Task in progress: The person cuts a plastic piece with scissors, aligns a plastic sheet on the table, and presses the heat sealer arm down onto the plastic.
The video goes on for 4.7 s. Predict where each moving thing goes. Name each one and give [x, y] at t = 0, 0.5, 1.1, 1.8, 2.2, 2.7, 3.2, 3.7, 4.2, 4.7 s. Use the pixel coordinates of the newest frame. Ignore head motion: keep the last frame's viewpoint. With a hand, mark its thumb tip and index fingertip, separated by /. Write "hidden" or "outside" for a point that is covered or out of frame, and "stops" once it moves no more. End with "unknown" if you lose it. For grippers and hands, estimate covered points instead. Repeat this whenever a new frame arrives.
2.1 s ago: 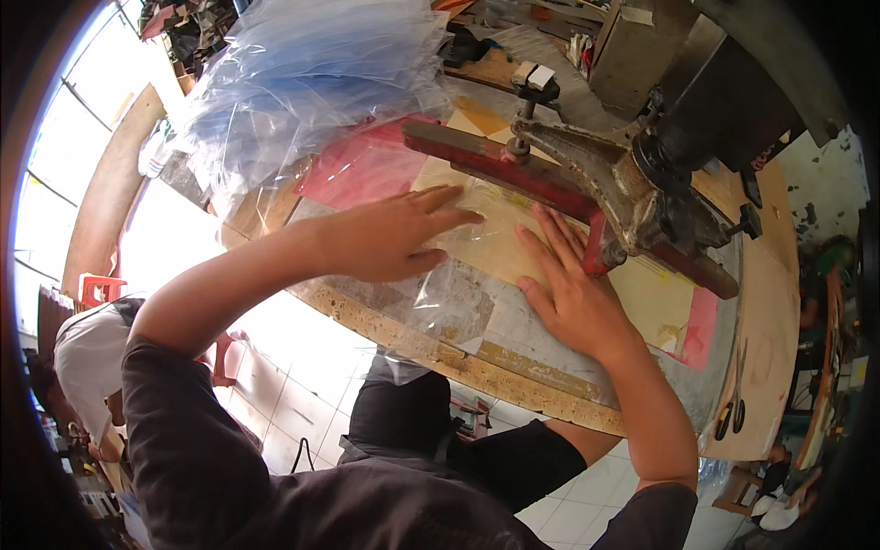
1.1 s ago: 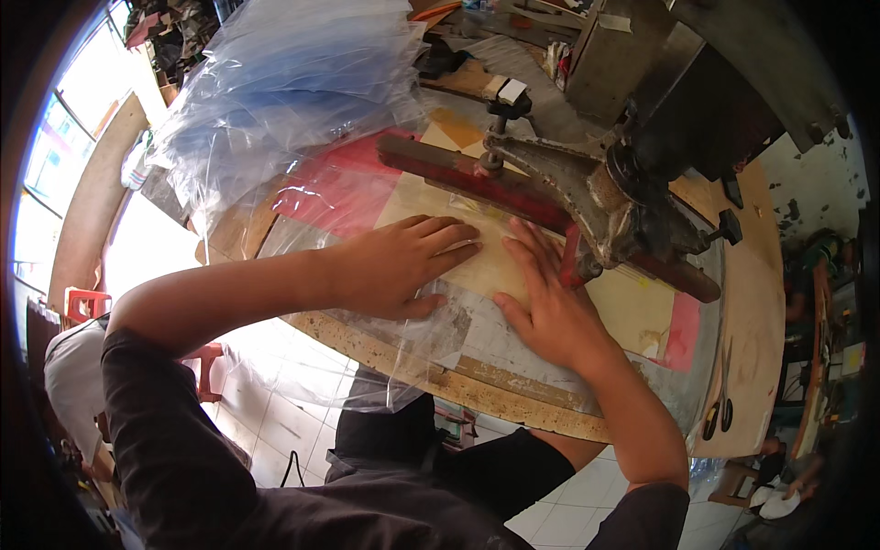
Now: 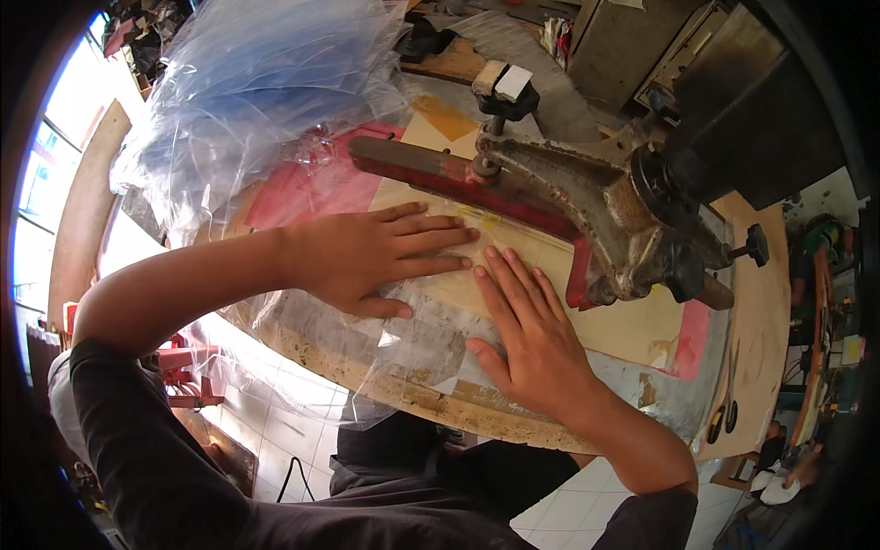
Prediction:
left hand: [412, 312]/[471, 258] [365, 163]/[357, 160] [467, 168]/[465, 170] [464, 166]/[472, 157] [465, 172]/[513, 150] [464, 176]/[493, 158] [463, 171]/[494, 161] [472, 167]/[481, 164] [477, 169]/[485, 165] [475, 169]/[494, 167]
right hand: [474, 341]/[486, 271] [468, 342]/[487, 270] [466, 342]/[488, 268] [457, 347]/[472, 266] [410, 381]/[396, 304] unknown

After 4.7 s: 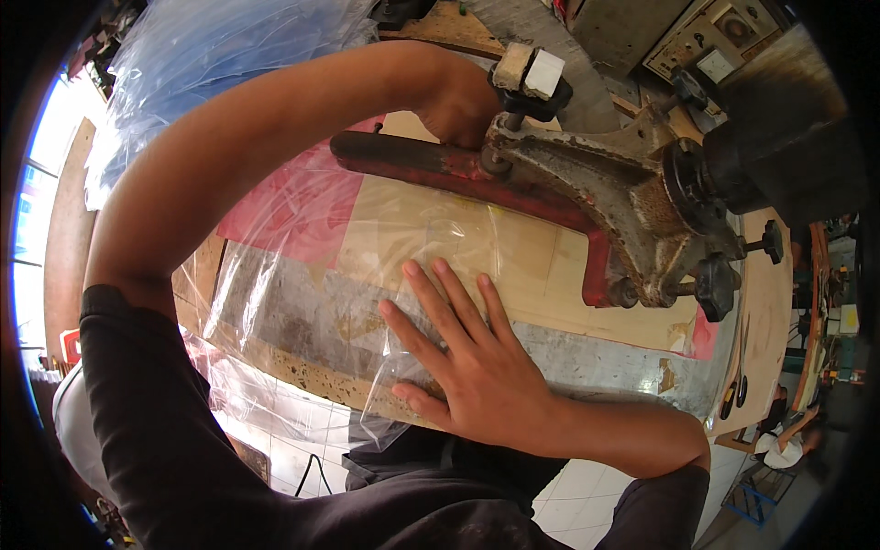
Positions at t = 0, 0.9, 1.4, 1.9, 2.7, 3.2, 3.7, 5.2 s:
left hand: [472, 146]/[493, 141] [461, 140]/[475, 135] [465, 147]/[480, 142] [461, 147]/[469, 143] [445, 153]/[479, 144] [447, 154]/[477, 146] [461, 151]/[475, 148] [457, 140]/[483, 137]

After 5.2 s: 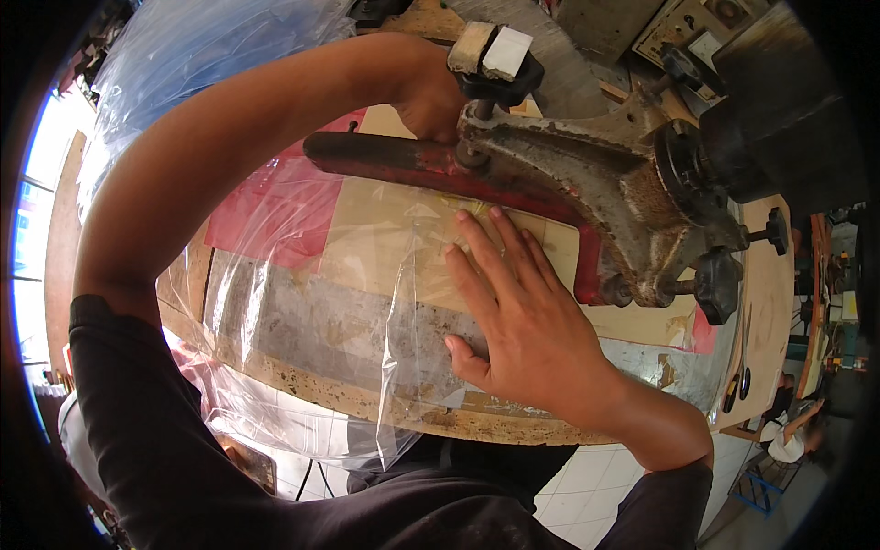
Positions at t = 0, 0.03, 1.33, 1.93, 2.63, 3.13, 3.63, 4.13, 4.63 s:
left hand: [441, 135]/[469, 131] [440, 137]/[471, 127] [440, 139]/[455, 134] [441, 144]/[461, 137] [435, 144]/[459, 139] [431, 146]/[453, 144] [447, 153]/[466, 157] [462, 154]/[477, 164] [455, 162]/[474, 175]

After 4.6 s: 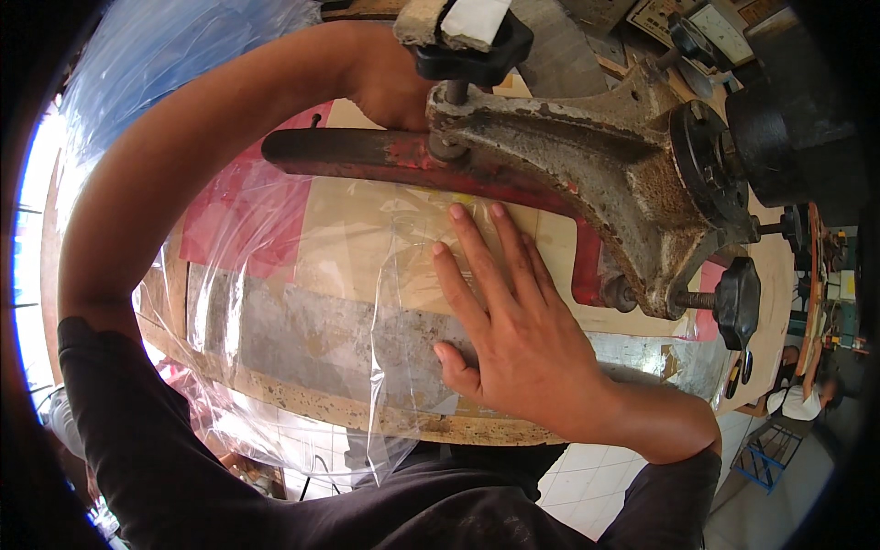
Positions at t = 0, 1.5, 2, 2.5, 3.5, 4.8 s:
clear plastic sheet: [314, 312] [310, 314] [310, 313] [309, 313] [311, 313] [301, 293]
left hand: [430, 147]/[451, 159] [450, 133]/[472, 132] [452, 127]/[475, 123] [455, 123]/[477, 117] [462, 119]/[486, 112] [411, 95]/[454, 83]

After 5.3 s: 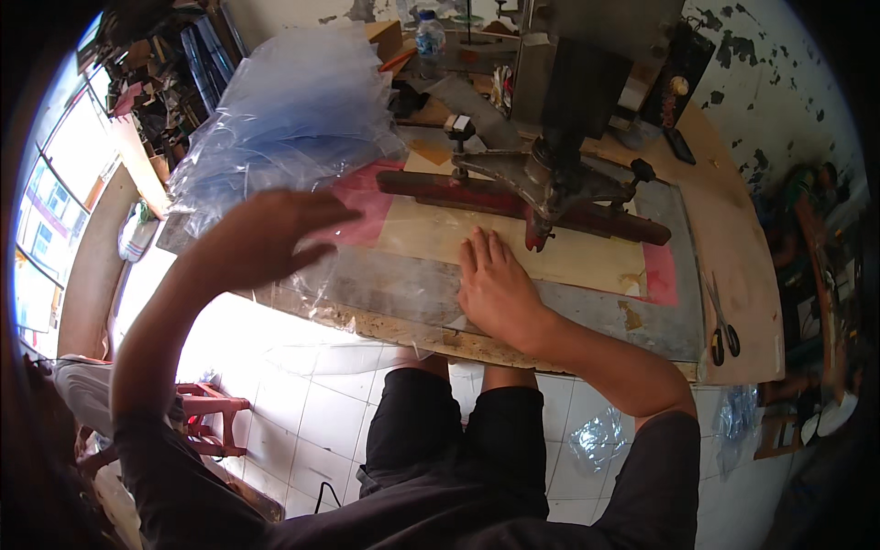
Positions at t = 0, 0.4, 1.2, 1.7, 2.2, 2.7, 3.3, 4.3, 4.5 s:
left hand: [328, 253]/[358, 217] [455, 433]/[475, 411] [488, 384]/[491, 378] [487, 384]/[491, 375] [487, 386]/[489, 374] [485, 387]/[489, 375] [487, 386]/[491, 374] [398, 347]/[388, 327] [382, 338]/[370, 337]
right hand: [467, 280]/[473, 243] [479, 294]/[484, 257] [526, 367]/[552, 354] [527, 367]/[552, 354] [526, 366]/[550, 353] [526, 367]/[549, 353] [528, 368]/[551, 353] [472, 324]/[489, 296] [452, 379]/[472, 331]

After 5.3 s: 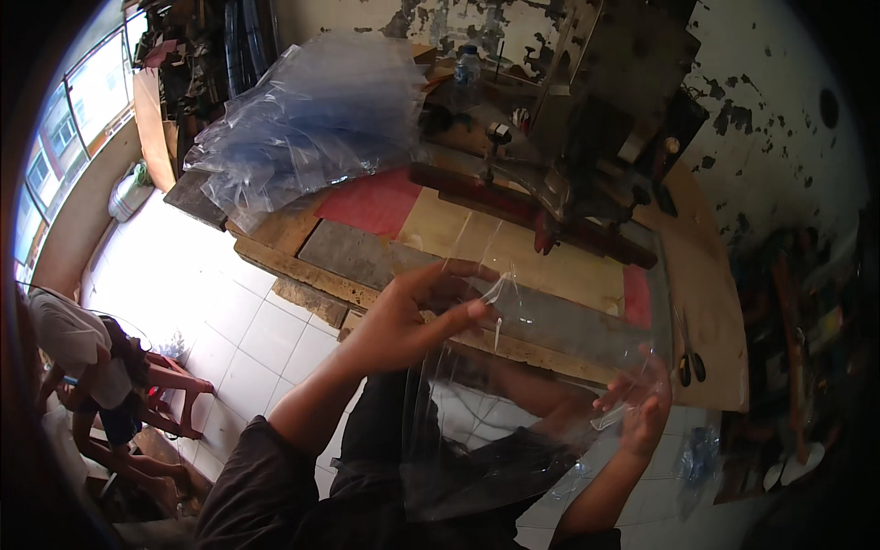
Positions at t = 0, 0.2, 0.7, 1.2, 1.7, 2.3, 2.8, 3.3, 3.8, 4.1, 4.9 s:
clear plastic sheet: [523, 385] [524, 386] [524, 382] [520, 373] [537, 352] [538, 346] [528, 387] [515, 407] [531, 419] [543, 426] [551, 410]
left hand: [479, 313]/[469, 251] [476, 279]/[487, 295] [468, 272]/[480, 300] [462, 267]/[474, 268] [475, 326]/[460, 299] [401, 367]/[439, 392] [483, 406]/[531, 396] [476, 359]/[505, 409] [437, 437]/[519, 444] [421, 334]/[490, 399] [482, 399]/[508, 342]
right hand: [655, 407]/[641, 346] [672, 401]/[642, 351] [690, 377]/[644, 347] [692, 368]/[642, 343] [703, 371]/[658, 337] [688, 371]/[654, 337] [610, 410]/[619, 341] [541, 460]/[575, 397] [622, 439]/[639, 430] [644, 465]/[654, 473] [646, 408]/[655, 398]

